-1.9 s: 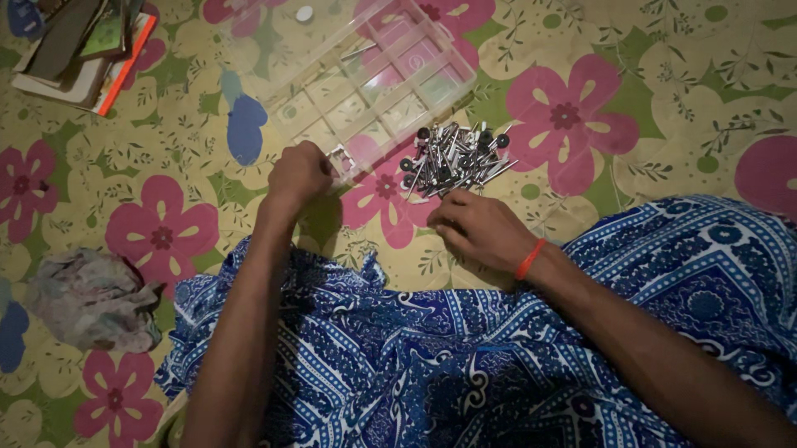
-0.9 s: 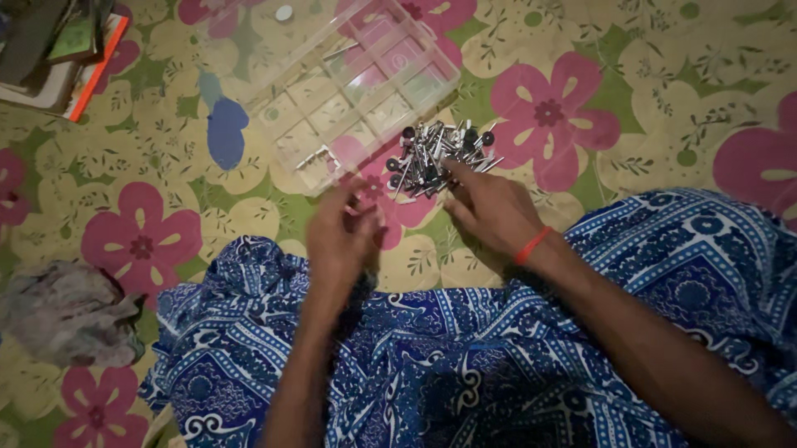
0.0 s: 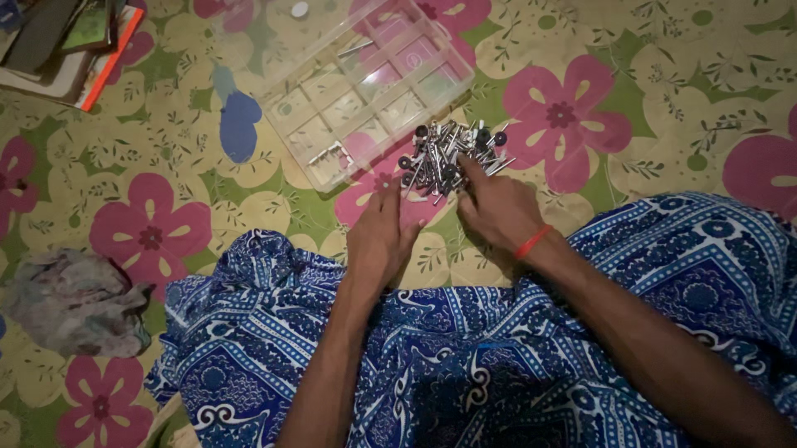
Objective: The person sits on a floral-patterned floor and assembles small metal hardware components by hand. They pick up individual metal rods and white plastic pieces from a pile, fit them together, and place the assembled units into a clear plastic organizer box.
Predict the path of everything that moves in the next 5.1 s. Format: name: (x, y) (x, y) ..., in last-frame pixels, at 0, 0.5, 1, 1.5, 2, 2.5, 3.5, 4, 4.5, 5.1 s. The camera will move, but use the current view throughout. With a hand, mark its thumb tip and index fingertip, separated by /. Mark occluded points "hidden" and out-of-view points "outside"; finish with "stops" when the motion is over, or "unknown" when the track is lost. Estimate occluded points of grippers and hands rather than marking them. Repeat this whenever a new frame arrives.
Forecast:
left hand: (423, 222)/(396, 173) (425, 221)/(410, 172) (423, 221)/(389, 170) (426, 223)/(429, 188) (423, 225)/(423, 192) (414, 207)/(396, 179) (425, 223)/(420, 194) (425, 226)/(425, 193) stops
right hand: (463, 197)/(464, 155) (452, 191)/(464, 144) (448, 186)/(452, 154) (426, 206)/(430, 165) (422, 196)/(428, 156) (432, 213)/(440, 170) (460, 219)/(478, 170) (442, 200)/(431, 178) (422, 178)/(419, 138) (423, 180)/(420, 153)

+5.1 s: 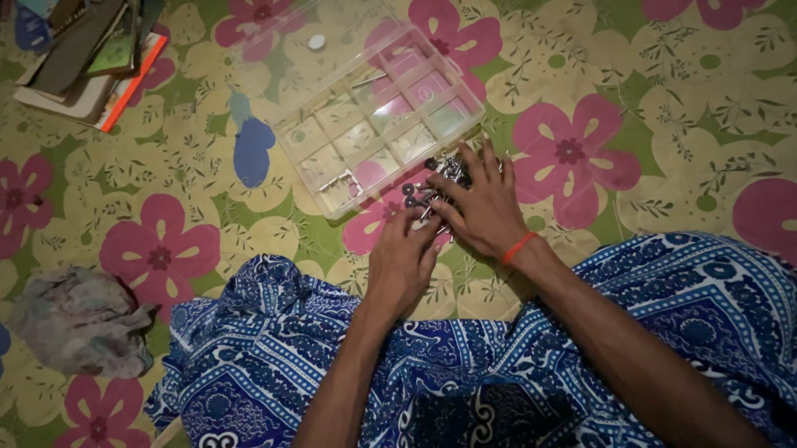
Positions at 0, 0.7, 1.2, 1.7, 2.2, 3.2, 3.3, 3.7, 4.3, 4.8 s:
metal rod with white plastic disc: hidden hidden hidden (445, 238) (443, 237) (444, 245) (444, 246) (445, 248) (443, 257) (434, 251)
left hand: (437, 248)/(438, 216) (437, 252)/(437, 214) (435, 252)/(434, 220) (439, 248)/(439, 231) stops
right hand: (434, 206)/(432, 178) (448, 213)/(451, 194) (448, 212)/(451, 200) (457, 238)/(449, 233) (458, 240)/(452, 234) (455, 256)/(449, 234) (454, 259)/(445, 236) (456, 255)/(444, 238) (454, 264)/(444, 245) (451, 257)/(448, 243)

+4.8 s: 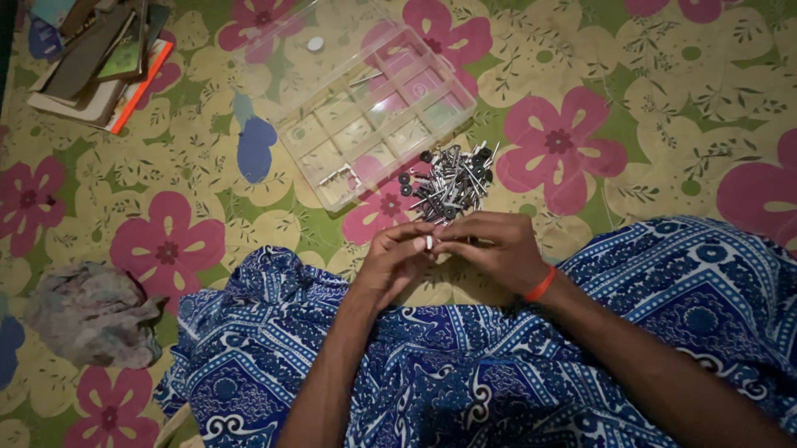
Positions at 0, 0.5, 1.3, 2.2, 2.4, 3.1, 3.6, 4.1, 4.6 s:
metal rod with white plastic disc: (430, 243) (436, 243) (436, 235) (430, 241) (435, 232) (436, 234) (437, 241) (437, 241) (443, 234)
left hand: (421, 242)/(432, 228) (430, 246)/(440, 226) (427, 238)/(432, 229) (421, 225)/(431, 226) (427, 238)/(433, 228) (431, 243)/(435, 231) stops

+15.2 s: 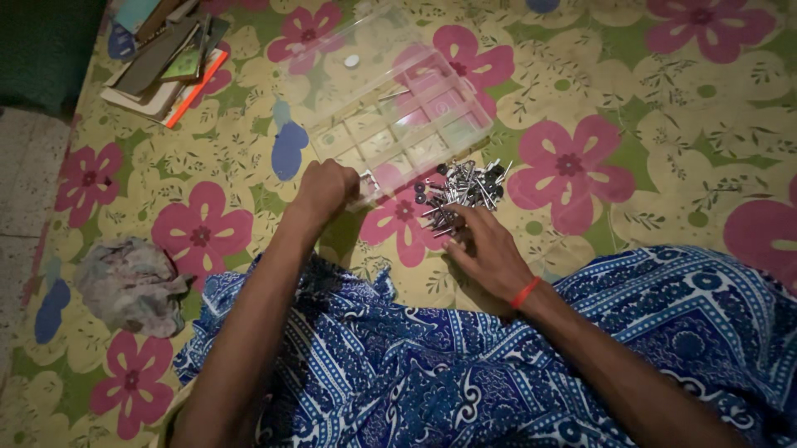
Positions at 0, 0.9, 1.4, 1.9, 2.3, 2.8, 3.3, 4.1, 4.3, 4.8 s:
left hand: (348, 193)/(350, 192) (356, 201)/(350, 195) (347, 200)/(350, 187) (430, 252)/(412, 208) (429, 242)/(418, 227) (431, 249)/(417, 224) (433, 245)/(431, 215) (435, 229)/(421, 208) stops
right hand: (446, 244)/(446, 208) (468, 238)/(470, 231) (493, 225)/(496, 209) (470, 238)/(463, 215) (469, 215)/(471, 190) (479, 209)/(489, 176) (473, 209)/(485, 180) (464, 245)/(486, 205) (466, 239)/(472, 206) (451, 229)/(461, 191)

